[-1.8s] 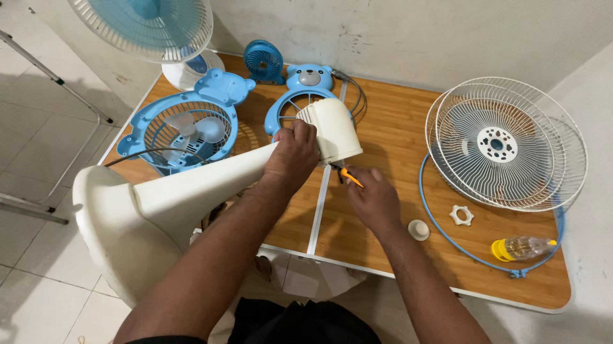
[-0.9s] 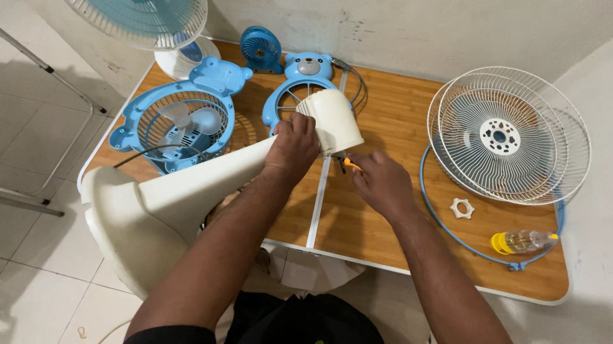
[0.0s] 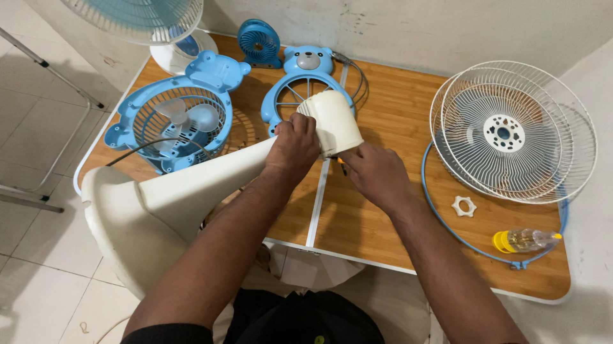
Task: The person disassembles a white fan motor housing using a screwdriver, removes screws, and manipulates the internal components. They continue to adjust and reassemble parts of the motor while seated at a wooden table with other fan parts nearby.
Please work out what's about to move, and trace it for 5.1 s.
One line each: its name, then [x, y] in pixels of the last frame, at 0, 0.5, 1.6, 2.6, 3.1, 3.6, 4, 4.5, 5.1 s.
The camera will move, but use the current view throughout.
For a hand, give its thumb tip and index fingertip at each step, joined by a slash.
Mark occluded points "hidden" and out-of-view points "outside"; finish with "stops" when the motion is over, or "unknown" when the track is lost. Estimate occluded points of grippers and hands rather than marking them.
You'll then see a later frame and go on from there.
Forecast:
white fan body with motor housing: [209, 183] [222, 194] [220, 197] [218, 197] [217, 192] [221, 192] [216, 195] [202, 210] [201, 227]
orange and black screwdriver: [342, 161] [348, 171] [375, 185] [383, 201] [383, 201] [383, 201] [383, 201] [383, 201] hidden
small metal screw: hidden hidden hidden hidden hidden hidden hidden [385, 175] [363, 171]
left hand: [299, 150]/[298, 133] [308, 163]/[304, 149] [305, 163]/[319, 139] [309, 155]/[322, 128] [310, 154]/[324, 127] [313, 157]/[325, 128] [307, 151]/[317, 126] [293, 188]/[303, 150] [298, 212]/[314, 182]
right hand: [351, 167]/[339, 153] [352, 177]/[348, 171] [371, 187]/[377, 182] [341, 174]/[327, 177] [339, 167]/[334, 173] [337, 166]/[335, 170] [352, 194]/[349, 197] [392, 174]/[391, 174] [366, 173]/[367, 170]

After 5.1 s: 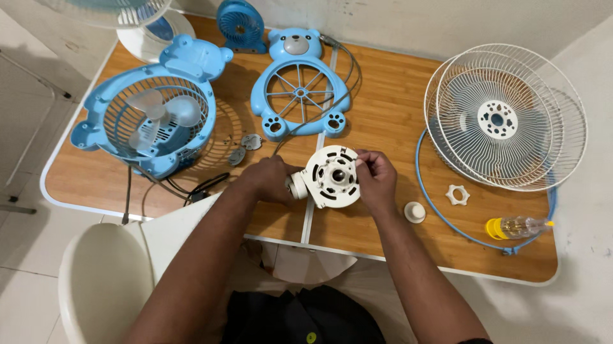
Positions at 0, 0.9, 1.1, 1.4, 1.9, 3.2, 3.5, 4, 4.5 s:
white fan body with motor housing: [187, 227] [198, 214] [199, 213] stops
left hand: [289, 205]/[304, 172] [329, 214]/[312, 136] [338, 211]/[316, 144] [336, 210]/[313, 142] stops
right hand: [358, 161]/[359, 159] [352, 156]/[357, 153] [352, 156]/[356, 153] [352, 156]/[356, 152] [352, 185]/[353, 175] [348, 190]/[346, 178] [354, 199]/[345, 186] stops

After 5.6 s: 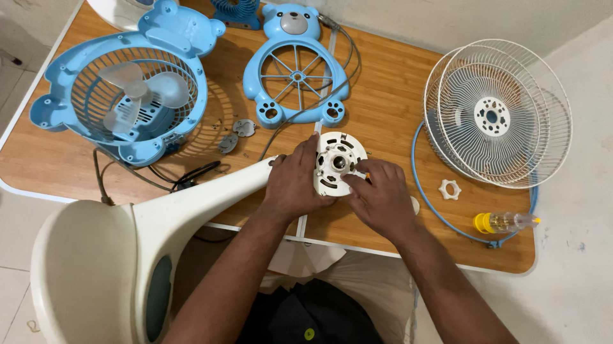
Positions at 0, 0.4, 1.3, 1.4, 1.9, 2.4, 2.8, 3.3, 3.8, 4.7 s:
right hand: [353, 194]/[345, 177] [349, 189]/[348, 177] [349, 185]/[350, 176] [349, 184]/[351, 174] [346, 191]/[347, 181] [373, 161]/[376, 152] [377, 162]/[376, 155] [363, 158]/[363, 152] [360, 174]/[358, 162] [358, 157]/[355, 156]

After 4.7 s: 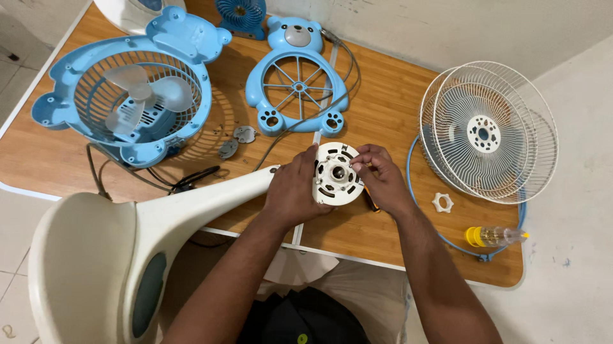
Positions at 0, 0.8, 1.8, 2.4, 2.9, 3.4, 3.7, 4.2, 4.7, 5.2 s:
orange and black screwdriver: [371, 200] hidden [382, 167] [371, 164] [363, 163] [355, 162] [361, 156] stops
right hand: [355, 166]/[352, 165] [352, 169]/[353, 163] [393, 178]/[392, 161] [384, 173]/[379, 158] [358, 171]/[360, 163] [354, 155]/[379, 150] [355, 154]/[384, 149] [357, 159]/[364, 143] [353, 161]/[358, 148] [355, 156]/[367, 145]

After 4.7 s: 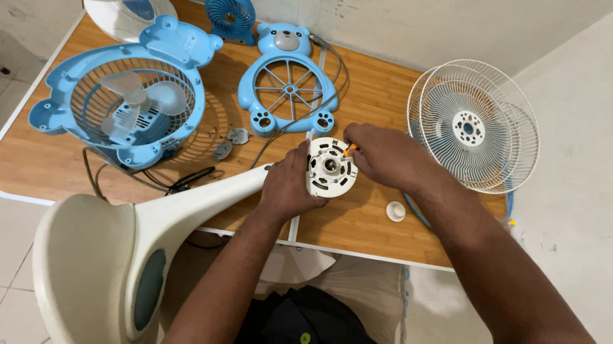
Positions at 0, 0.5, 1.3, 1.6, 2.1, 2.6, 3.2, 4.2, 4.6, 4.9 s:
left hand: [325, 200]/[304, 140] [324, 202]/[304, 141] [324, 199]/[303, 141] [323, 201]/[303, 141] [321, 201]/[303, 142] [322, 200]/[303, 142] [323, 201]/[304, 141] [324, 201]/[305, 141] [349, 189]/[325, 129] [353, 156]/[353, 139]
right hand: [345, 153]/[349, 141] [347, 148]/[358, 138] [347, 148]/[342, 125] [347, 150]/[363, 141] [345, 147]/[354, 127] [341, 150]/[347, 129] [344, 148]/[349, 138] [349, 149]/[356, 137] [341, 151]/[359, 138] [346, 148]/[363, 132]

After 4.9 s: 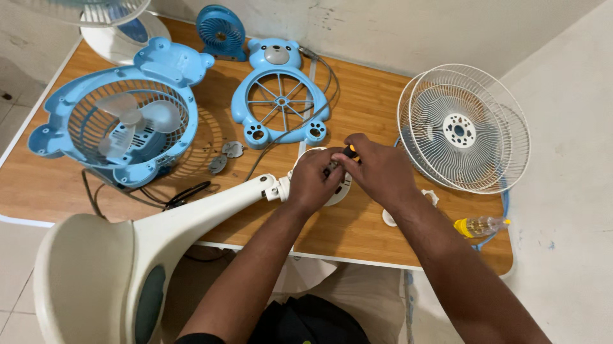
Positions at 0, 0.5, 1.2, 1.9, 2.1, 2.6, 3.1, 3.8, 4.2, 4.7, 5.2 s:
left hand: [344, 166]/[344, 150] [344, 168]/[339, 154] [342, 167]/[337, 154] [344, 168]/[337, 157] [343, 169]/[340, 156] [341, 166]/[339, 151] [331, 160]/[330, 143] [307, 147]/[327, 139] [339, 165]/[332, 147] [338, 163]/[334, 153] [338, 164]/[337, 149]
right hand: [336, 159]/[352, 142] [339, 163]/[337, 131] [341, 161]/[350, 121] [339, 158]/[348, 134] [342, 157]/[343, 129] [337, 158]/[340, 139] [334, 156]/[338, 142] [333, 153]/[332, 135] [332, 156]/[334, 137] [336, 158]/[338, 135] [343, 156]/[339, 131]

